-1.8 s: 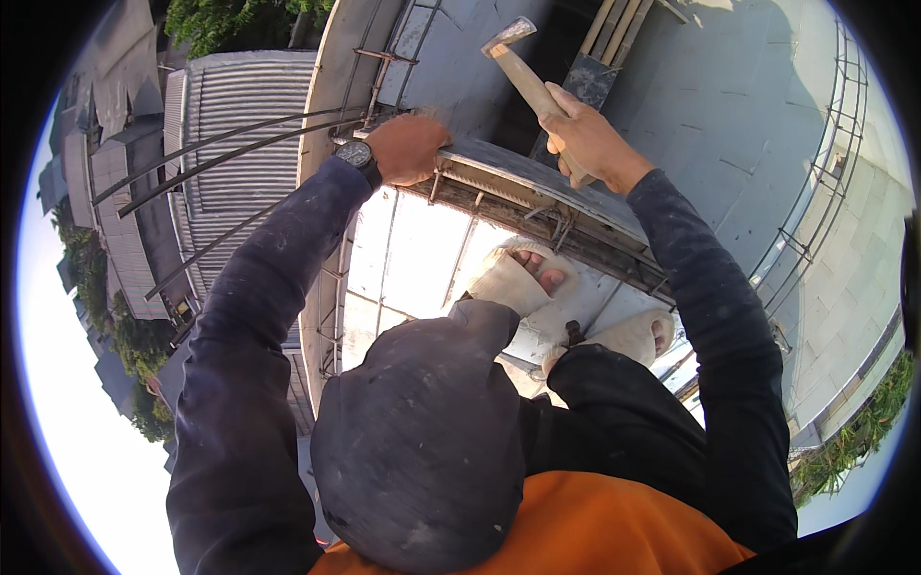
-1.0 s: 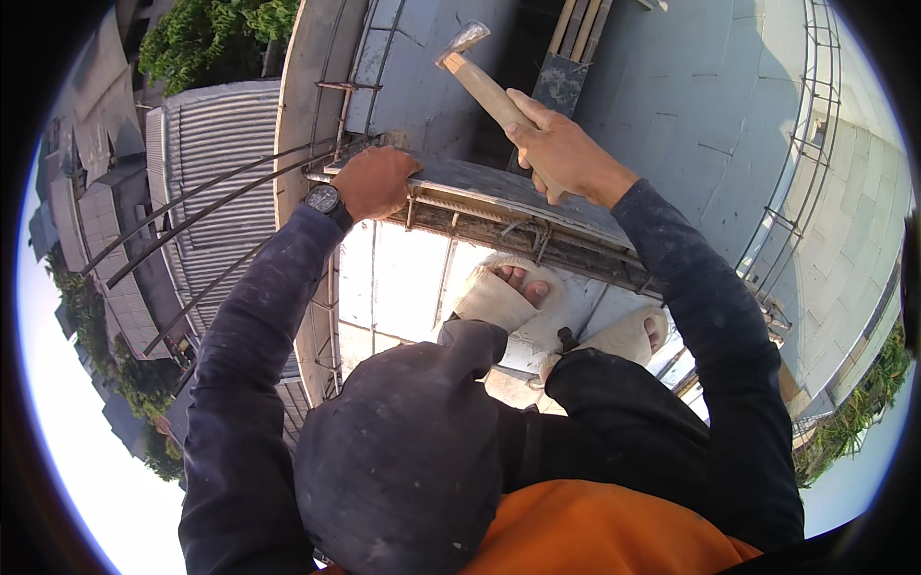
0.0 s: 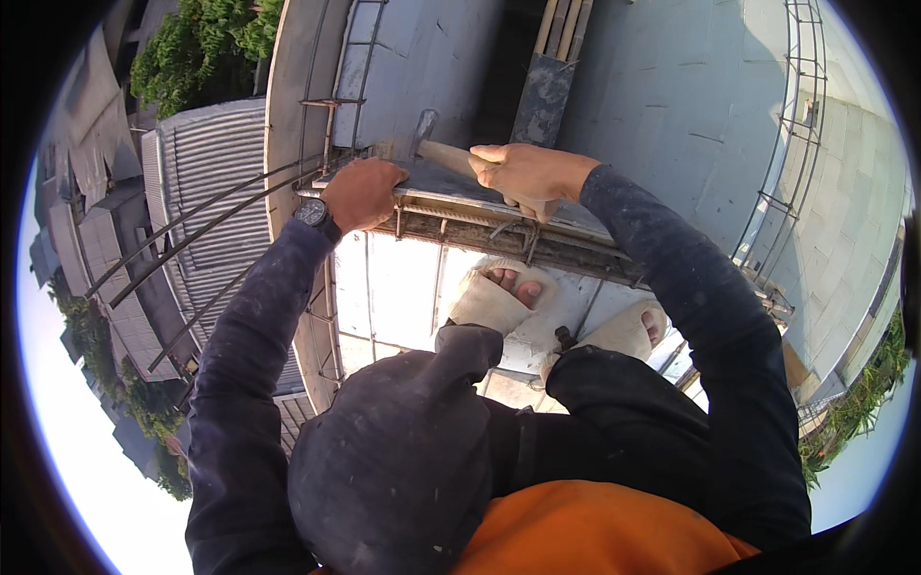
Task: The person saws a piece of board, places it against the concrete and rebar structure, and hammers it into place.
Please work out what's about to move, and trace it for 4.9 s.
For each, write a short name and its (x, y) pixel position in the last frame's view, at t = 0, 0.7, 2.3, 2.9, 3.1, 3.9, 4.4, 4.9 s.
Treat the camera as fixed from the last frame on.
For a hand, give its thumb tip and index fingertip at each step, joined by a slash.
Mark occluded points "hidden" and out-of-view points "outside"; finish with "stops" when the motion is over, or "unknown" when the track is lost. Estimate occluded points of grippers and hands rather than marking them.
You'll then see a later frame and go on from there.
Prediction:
wooden-handled hammer: (458, 160) (454, 166) (701, 367) (658, 351) (651, 353) (654, 388) (695, 390) (683, 365)
left hand: (379, 201)/(400, 176) (377, 197)/(401, 175) (546, 227)/(544, 204) (517, 225)/(524, 203) (539, 231)/(550, 210) (544, 220)/(543, 198) (550, 218)/(549, 193) (549, 210)/(546, 187)
right hand: (483, 162)/(485, 134) (475, 171)/(472, 147) (680, 398)/(684, 385) (645, 322)/(656, 314) (636, 316)/(648, 307) (595, 305)/(609, 297) (675, 390)/(659, 391) (661, 364)/(657, 372)

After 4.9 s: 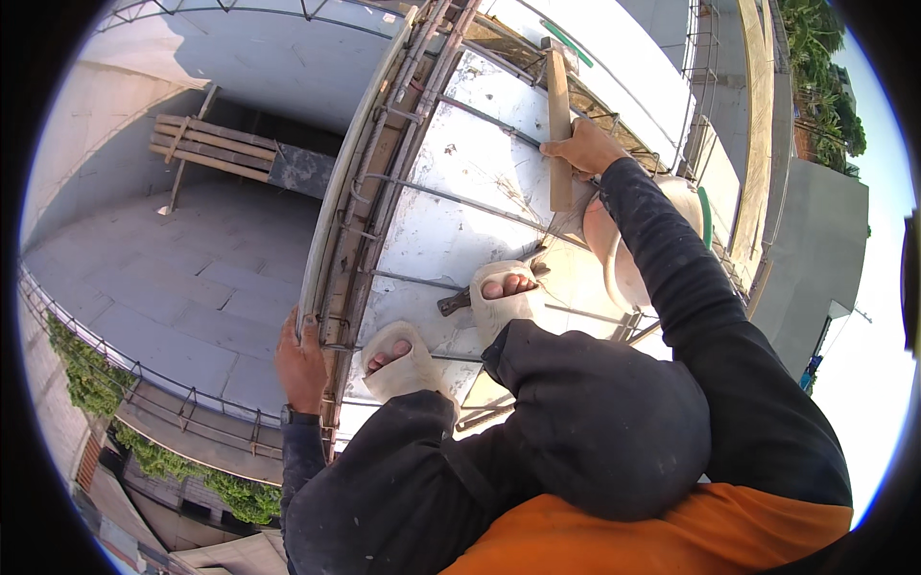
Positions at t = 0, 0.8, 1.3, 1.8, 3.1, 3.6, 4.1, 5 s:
wooden-handled hammer: (558, 108) (590, 95) (587, 107) stops
white bucket with green handle: (640, 247) (640, 247) (640, 247) (640, 247) (640, 247) (640, 247) (659, 248) (717, 274)
bundle of thin tie wire: (521, 201) (521, 201) (536, 232) (578, 271) (585, 212) (609, 105) (536, 146) (536, 146)
left hand: (311, 324)/(301, 312) (296, 314)/(282, 307) (299, 318)/(291, 308) (310, 315)/(291, 284) (286, 260)/(301, 225) (317, 283)/(333, 256) (280, 282)/(293, 262) (272, 288)/(296, 277)
right hand: (546, 146)/(569, 141) (550, 148)/(551, 145) (563, 283)/(569, 279) (599, 295)/(594, 284) (572, 201)/(580, 195) (601, 93)/(616, 72) (687, 239)/(700, 210) (718, 297)/(710, 296)

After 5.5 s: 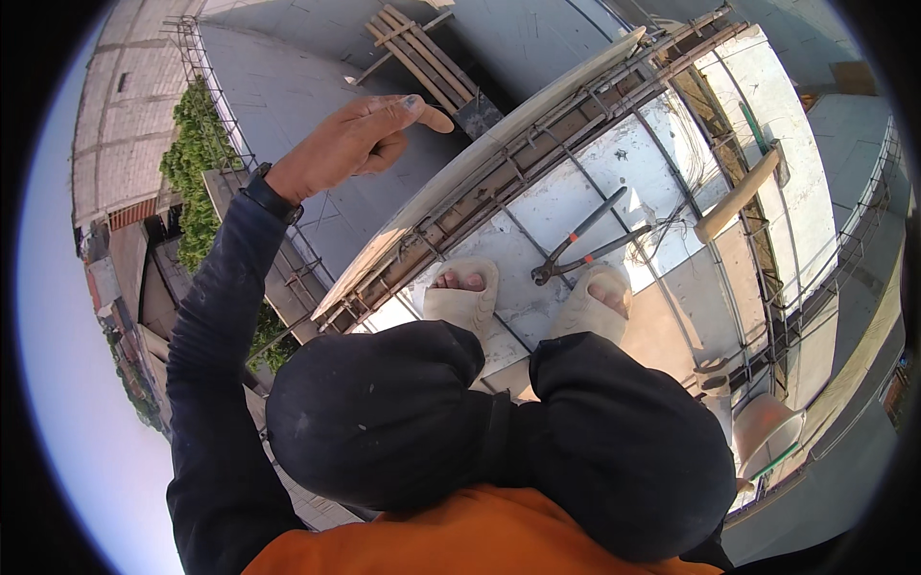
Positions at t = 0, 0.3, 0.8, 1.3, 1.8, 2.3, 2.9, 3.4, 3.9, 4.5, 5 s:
single strand of tie wire: (468, 103) (581, 94) (495, 63) outside (444, 209) (431, 208) (427, 204) (426, 205) (430, 200) (421, 200) (422, 194)
left hand: (422, 100)/(441, 133) (511, 96)/(546, 139) (341, 120)/(426, 130) (531, 276)/(549, 246) (406, 213)/(417, 193) (406, 212)/(418, 193) (409, 211)/(418, 193) (409, 210)/(418, 195) (417, 195)/(426, 195) (396, 175)/(407, 181) (399, 173)/(410, 171)
right hand: (755, 452)/(756, 459) (765, 333)/(783, 319) (719, 86)/(698, 85) outside (453, 209)/(460, 212) (440, 203)/(452, 211) (439, 198)/(449, 206) (437, 203)/(440, 208) (439, 207)/(437, 214) (437, 200)/(441, 208) (431, 203)/(438, 213)

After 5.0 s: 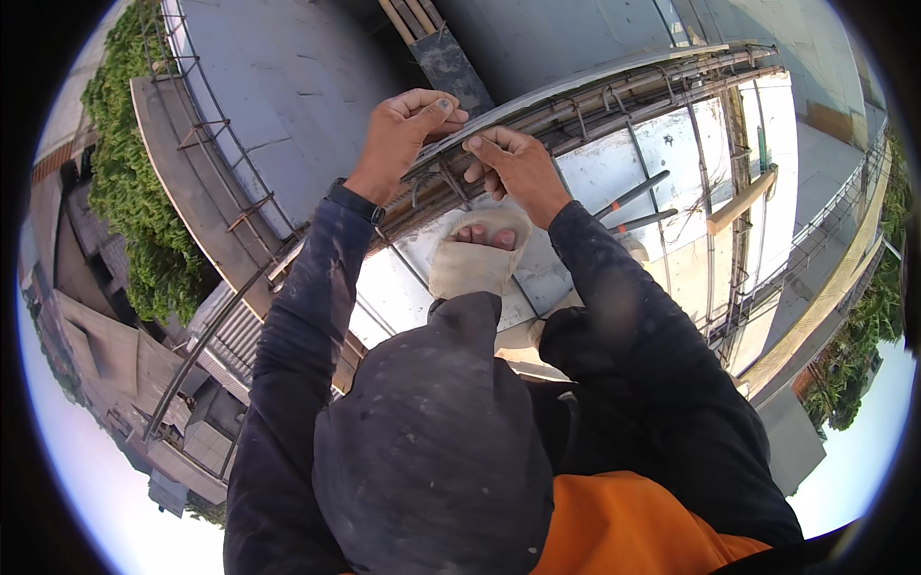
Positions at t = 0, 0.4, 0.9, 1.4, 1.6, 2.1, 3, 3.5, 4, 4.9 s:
single strand of tie wire: (460, 126) (447, 100) (439, 94) (450, 101) (443, 100) (444, 105) (519, 171) (510, 182) (494, 185) (479, 166)
left hand: (439, 94)/(445, 95) (429, 87)/(439, 91) (444, 99)/(450, 96) (439, 97)/(446, 96) (433, 93)/(439, 94) (441, 96)/(447, 99) (501, 193)/(513, 178) (492, 194)/(501, 175) (487, 175)/(481, 164) (470, 175)/(459, 172)
right hand: (475, 141)/(470, 153) (490, 148)/(483, 163) (492, 156)/(480, 164) (521, 191)/(517, 200) (555, 199)/(548, 204) (545, 201)/(544, 207) (546, 197)/(542, 200) (514, 197)/(518, 197) (504, 199)/(502, 196) (497, 192)/(498, 184)

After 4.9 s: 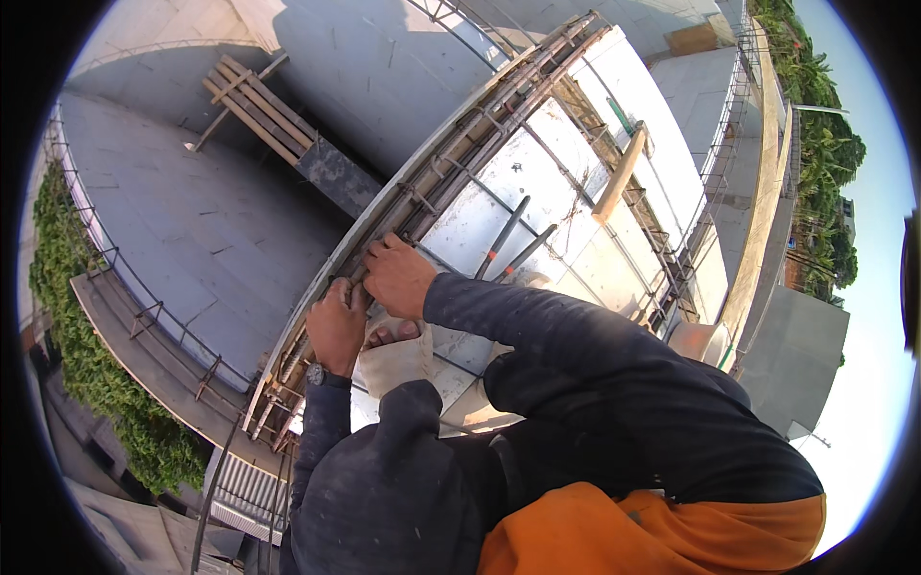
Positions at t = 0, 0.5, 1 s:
left hand: (356, 288)/(348, 289) (365, 286)/(368, 297) (363, 291)/(371, 297)
right hand: (385, 291)/(384, 284) (415, 294)/(397, 283) (393, 304)/(387, 287)

